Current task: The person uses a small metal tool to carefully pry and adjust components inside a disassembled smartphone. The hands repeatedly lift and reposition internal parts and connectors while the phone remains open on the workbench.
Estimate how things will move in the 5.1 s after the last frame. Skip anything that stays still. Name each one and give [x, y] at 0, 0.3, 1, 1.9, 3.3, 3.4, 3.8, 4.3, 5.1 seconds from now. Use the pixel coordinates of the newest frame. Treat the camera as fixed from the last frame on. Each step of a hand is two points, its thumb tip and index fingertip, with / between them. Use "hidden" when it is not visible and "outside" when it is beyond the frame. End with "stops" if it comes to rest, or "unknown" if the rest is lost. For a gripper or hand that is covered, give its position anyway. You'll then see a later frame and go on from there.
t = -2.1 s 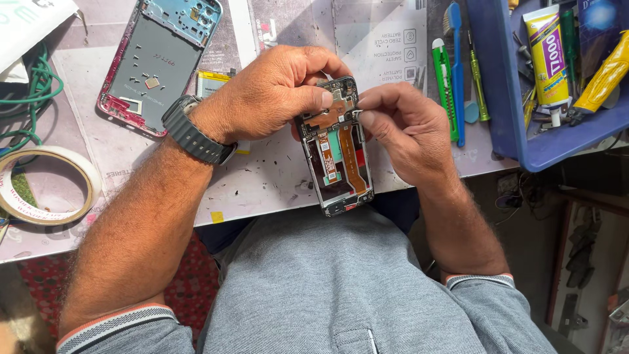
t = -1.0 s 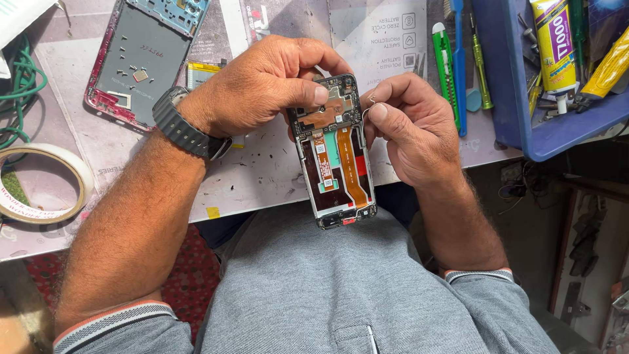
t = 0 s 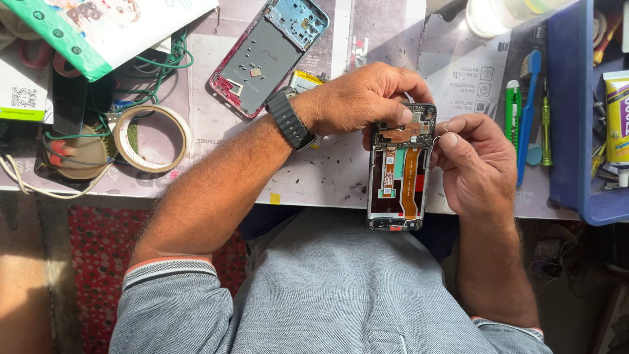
opened smartphone chassis: [401, 166] [403, 164] [405, 161] [394, 164] [382, 172] [381, 172] [377, 175] [375, 175] [373, 168]
thin white antenna cable: [437, 139] [439, 135] [438, 141] [421, 142] [419, 148] [420, 147] [418, 145] [416, 143] [411, 142]
left hand: [409, 118]/[431, 106] [409, 116]/[429, 104] [416, 115]/[438, 102] [407, 130]/[424, 111] [414, 111]/[415, 130] [414, 113]/[412, 133] [415, 114]/[410, 137] [408, 118]/[403, 133] [407, 119]/[396, 131]
right hand: [452, 136]/[450, 128] [453, 135]/[451, 128] [439, 154]/[448, 128] [431, 172]/[434, 137] [425, 151]/[427, 142] [426, 150]/[428, 142] [425, 147]/[429, 139] [420, 147]/[429, 137] [413, 141]/[421, 132]

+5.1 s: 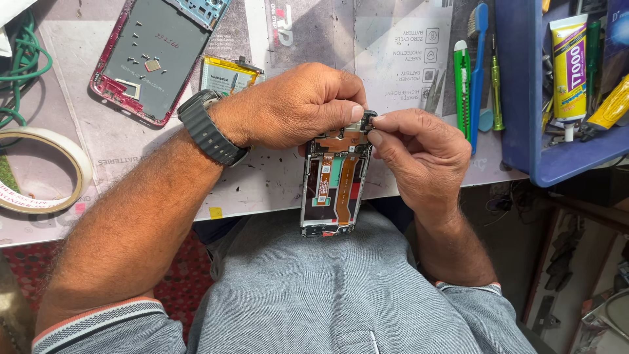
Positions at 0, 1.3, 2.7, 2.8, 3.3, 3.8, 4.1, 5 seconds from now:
opened smartphone chassis: [336, 171] [333, 185] [329, 186] [329, 186] [330, 186] [340, 174] stops
thin white antenna cable: [371, 136] [372, 160] [377, 151] [377, 150] [375, 147] [373, 151] [372, 148] [378, 152]
left hand: [364, 113]/[355, 126] [361, 114]/[354, 132] [360, 123]/[351, 137] [361, 122]/[351, 138] [359, 122]/[350, 136] [360, 109]/[358, 121] [353, 145]/[363, 111] [351, 140]/[365, 108]
right hand: [374, 134]/[380, 124] [390, 127]/[390, 117] [373, 154]/[381, 144] [371, 154]/[380, 144] [373, 150]/[381, 142] [372, 168]/[387, 114] [371, 162]/[389, 111] [377, 165]/[382, 158]

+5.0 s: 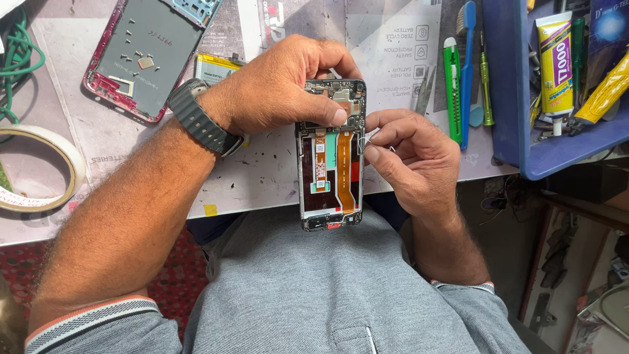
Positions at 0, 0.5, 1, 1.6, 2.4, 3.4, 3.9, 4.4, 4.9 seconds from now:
opened smartphone chassis: [331, 154] [333, 151] [330, 147] [329, 149] [321, 97] [302, 122] [297, 130] [303, 126] [302, 124]
thin white antenna cable: [371, 136] [362, 138] [359, 139] [369, 128] [363, 84] [347, 104] [348, 114] stops
left hand: [344, 122]/[358, 90] [344, 125]/[358, 89] [347, 124]/[351, 85] [344, 113]/[349, 79] [336, 70]/[361, 7] [327, 92]/[334, 71] [328, 99]/[333, 82] [330, 96]/[336, 63] [332, 92]/[333, 16]
right hand: [370, 149]/[375, 142] [363, 146]/[374, 138] [359, 145]/[370, 137] [362, 138]/[377, 114] [353, 100]/[365, 69] [349, 114]/[355, 102] [354, 118]/[359, 111] stops

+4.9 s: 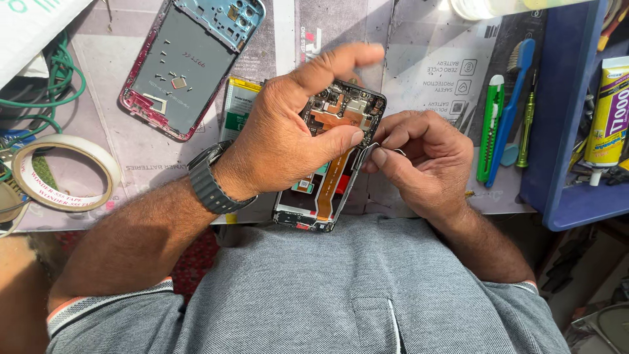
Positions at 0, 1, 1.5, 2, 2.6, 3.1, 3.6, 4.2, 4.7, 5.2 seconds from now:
opened smartphone chassis: [325, 159] [335, 157] [341, 157] [345, 154] stops
thin white antenna cable: [376, 146] [374, 159] [377, 158] [374, 155] [379, 152] [368, 153] [364, 146] [368, 155] [375, 167] [366, 163]
left hand: [360, 136]/[373, 61] [363, 137]/[357, 62] [364, 141]/[360, 64] [364, 134]/[361, 76] [363, 129]/[361, 80] [365, 132]/[366, 83] [354, 120]/[366, 86] [349, 123]/[361, 91] [351, 130]/[365, 84] [354, 131]/[362, 84]
right hand: [382, 152]/[389, 147] [380, 200]/[371, 181] [397, 132]/[400, 129] [372, 155]/[385, 121] [366, 153]/[378, 130] [374, 153]/[381, 145] [366, 146]/[375, 138] [361, 147]/[374, 135] [369, 162]/[373, 151] [364, 166]/[364, 154]

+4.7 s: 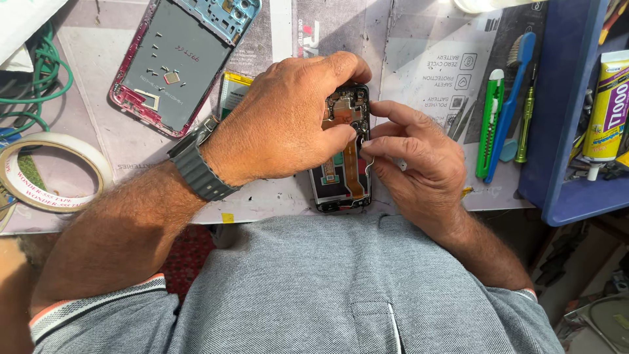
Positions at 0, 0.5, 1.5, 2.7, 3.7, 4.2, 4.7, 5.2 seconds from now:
thin white antenna cable: [371, 162] [361, 158] [362, 154] [382, 126] [373, 118] [372, 118] [367, 115] [366, 114]
left hand: [346, 124]/[360, 77] [349, 125]/[357, 77] [354, 123]/[357, 76] [354, 127]/[363, 80] [353, 109]/[369, 70] [345, 113]/[361, 63] [355, 119]/[366, 96] [358, 114]/[358, 107]
right hand: [365, 157]/[368, 146] [359, 161]/[359, 149] [363, 151]/[371, 140] [377, 127]/[384, 117] [382, 120]/[397, 90] [381, 119]/[395, 91] [376, 119]/[391, 94] [374, 121]/[387, 95]

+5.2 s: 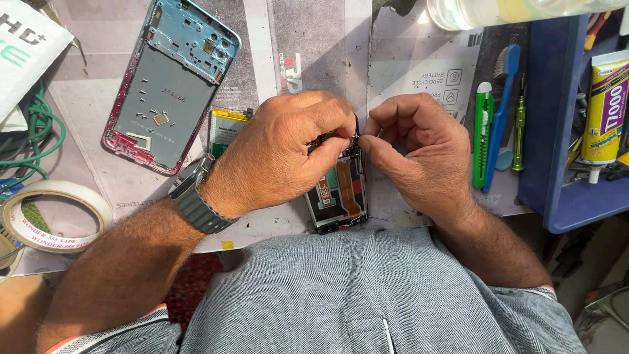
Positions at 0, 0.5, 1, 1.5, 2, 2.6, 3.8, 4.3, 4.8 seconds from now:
right hand: [365, 142]/[375, 117] [365, 145]/[374, 123] [365, 144]/[370, 123] [366, 146]/[368, 123] [371, 150]/[371, 133] [368, 149]/[366, 134] [364, 156]/[359, 138] [362, 157]/[361, 136] [369, 155]/[367, 133]

